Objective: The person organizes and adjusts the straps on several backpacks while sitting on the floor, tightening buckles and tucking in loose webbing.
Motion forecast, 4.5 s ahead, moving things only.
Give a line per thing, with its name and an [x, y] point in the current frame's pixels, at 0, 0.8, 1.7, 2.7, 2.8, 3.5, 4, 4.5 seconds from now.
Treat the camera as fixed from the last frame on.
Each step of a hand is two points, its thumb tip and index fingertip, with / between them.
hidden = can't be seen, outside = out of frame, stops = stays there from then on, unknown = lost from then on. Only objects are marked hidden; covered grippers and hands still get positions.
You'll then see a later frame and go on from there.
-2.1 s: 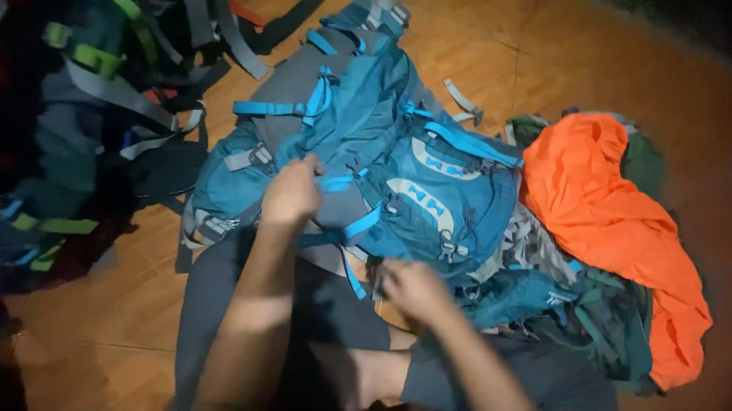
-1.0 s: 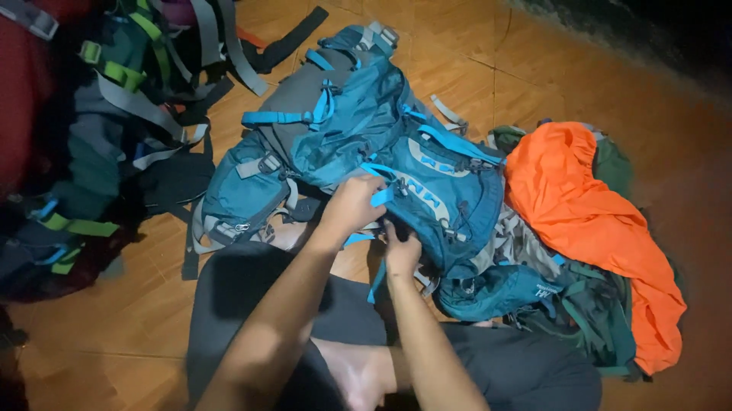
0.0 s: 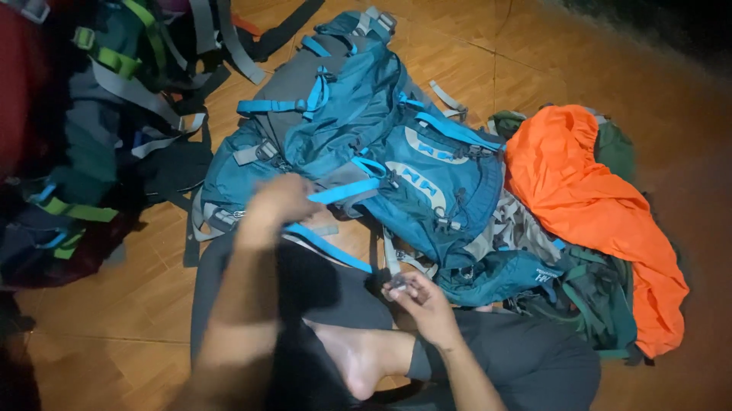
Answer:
teal hiking backpack with blue straps: [372, 154] [388, 149] [389, 145] [411, 145] [410, 145] [417, 149] [425, 155] [415, 149]
left hand: [315, 210]/[305, 206] [296, 242]/[301, 234] [482, 277]/[482, 272] [402, 205]/[406, 190] [411, 211]/[416, 197] [462, 251]/[471, 233] [468, 283]/[482, 263] [461, 275]/[465, 264]
right hand: [397, 294]/[397, 279] [364, 279]/[359, 258] [379, 297]/[380, 284] [509, 266]/[524, 256] [509, 274]/[527, 264] [488, 302]/[497, 291] [474, 308]/[486, 304] [524, 277]/[529, 287]

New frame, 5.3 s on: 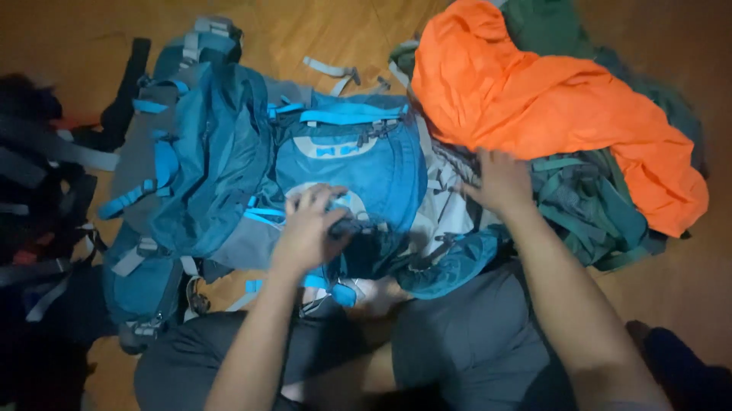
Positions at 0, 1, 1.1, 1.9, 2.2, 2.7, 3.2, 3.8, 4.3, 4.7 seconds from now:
teal hiking backpack with blue straps: [280, 174] [277, 174] [267, 173] [265, 182] [266, 188] [252, 198] [271, 210] [271, 179] [268, 175] [265, 182]
left hand: [350, 235]/[348, 219] [395, 229]/[397, 209] [390, 241]/[391, 205] [388, 263]/[382, 235] [316, 254]/[319, 249] [276, 303]/[243, 283] [211, 349]/[190, 310] [313, 259]/[320, 258] [321, 264]/[333, 249] [332, 257]/[341, 237]
right hand: [462, 184]/[484, 145] [379, 106]/[395, 110] [374, 165]/[390, 171] [350, 269]/[346, 251] [341, 229]/[337, 217] [341, 225]/[338, 214] [355, 237]/[349, 225] [360, 260]/[353, 263] [351, 262]/[347, 260] [344, 266]/[345, 258]

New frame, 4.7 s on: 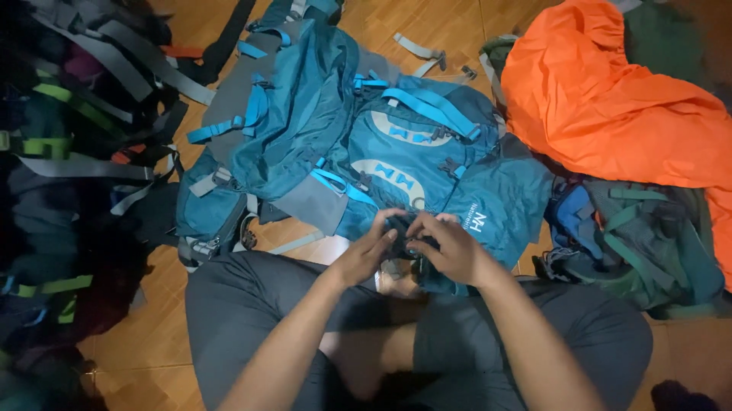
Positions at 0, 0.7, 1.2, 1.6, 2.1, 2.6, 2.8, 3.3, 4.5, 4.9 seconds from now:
teal hiking backpack with blue straps: [351, 144] [350, 147] [354, 150] [358, 152] [354, 150] [353, 153] [354, 147] [356, 132] [387, 129] [382, 128]
left hand: [397, 231]/[408, 213] [375, 216]/[383, 216] [397, 220]/[397, 209] [399, 226]/[398, 222] [365, 206]/[359, 204] [295, 183]/[291, 179] [273, 172]/[272, 169] [382, 154]/[385, 121] [483, 133]/[476, 116] [481, 119]/[478, 116]
right hand: [408, 242]/[410, 234] [417, 241]/[418, 214] [430, 232]/[432, 206] [437, 238]/[439, 210] [432, 236]/[435, 210] [421, 228]/[424, 204] [410, 225]/[413, 201] [470, 150]/[497, 131] [494, 147]/[492, 120] [483, 146]/[481, 117]

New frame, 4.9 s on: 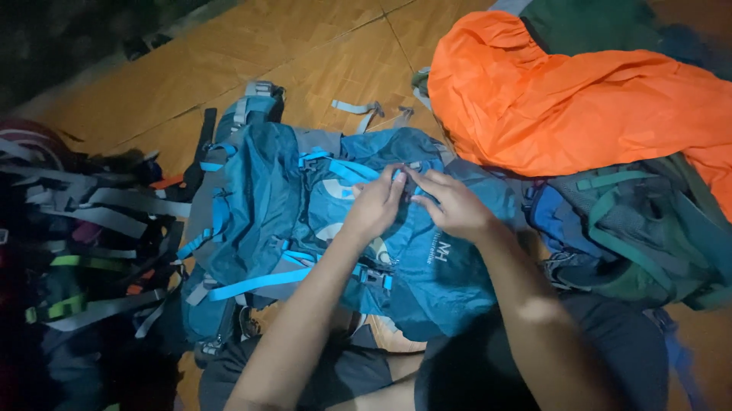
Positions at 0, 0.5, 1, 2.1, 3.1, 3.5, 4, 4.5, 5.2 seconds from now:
teal hiking backpack with blue straps: [313, 212] [312, 212] [311, 213] [309, 210] [316, 212] [317, 213] [321, 222] [327, 213] [311, 238]
left hand: [400, 175]/[403, 168] [384, 180]/[386, 178] [392, 191]/[399, 186] [379, 185]/[382, 194] [331, 188]/[336, 189] [401, 196]/[399, 180] [416, 168]/[422, 150] [405, 175]/[416, 164] [346, 296]/[346, 273]
right hand: [413, 197]/[404, 171] [413, 200]/[412, 177] [410, 207]/[404, 182] [402, 202]/[399, 176] [389, 198]/[383, 178] [470, 159]/[463, 154] [456, 180]/[454, 177] [444, 150]/[448, 144] [430, 314]/[417, 289]

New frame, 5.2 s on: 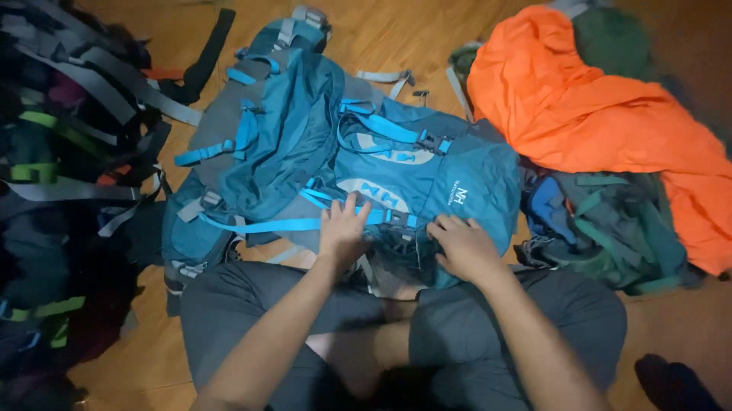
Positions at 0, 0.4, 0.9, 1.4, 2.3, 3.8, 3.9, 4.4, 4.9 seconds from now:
teal hiking backpack with blue straps: [340, 163] [339, 160] [345, 157] [337, 161] [318, 161] [340, 151] stops
left hand: [357, 228]/[365, 206] [387, 261]/[387, 216] [400, 220]/[422, 213] [417, 205]/[428, 201] [388, 155]/[392, 144] [418, 209]/[414, 210] [422, 217]/[422, 214] [418, 212]/[420, 208] [413, 216]/[423, 206]
right hand: [437, 257]/[430, 234] [408, 249]/[407, 218] [411, 229]/[417, 224] [420, 240]/[430, 231] [410, 294]/[399, 276] [429, 234]/[421, 229] [432, 233]/[424, 227] [429, 236]/[421, 226] [426, 223]/[423, 221]

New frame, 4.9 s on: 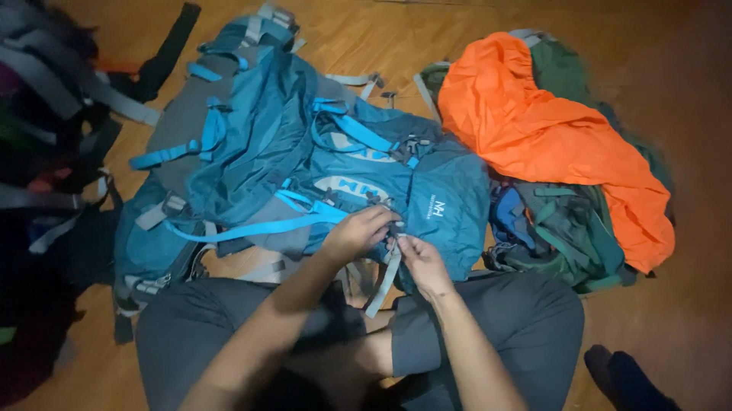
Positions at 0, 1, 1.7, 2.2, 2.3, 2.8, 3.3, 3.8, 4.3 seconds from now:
teal hiking backpack with blue straps: [312, 160] [353, 176] [354, 176] [365, 186] [366, 186] stops
left hand: [387, 228]/[396, 218] [377, 264]/[370, 266] [375, 263]/[371, 257] [363, 255]/[354, 255] [362, 256]/[355, 254] [365, 252]/[358, 252] [369, 256]/[366, 256] [372, 258]/[363, 258] [377, 267]/[363, 261]
right hand: [399, 235]/[394, 233] [400, 267]/[392, 260] [390, 270]/[384, 263] [384, 274]/[385, 269] [385, 271]/[384, 267] [379, 271]/[382, 266] [385, 267]/[387, 266] [386, 270]/[389, 266] [390, 268]/[401, 242]

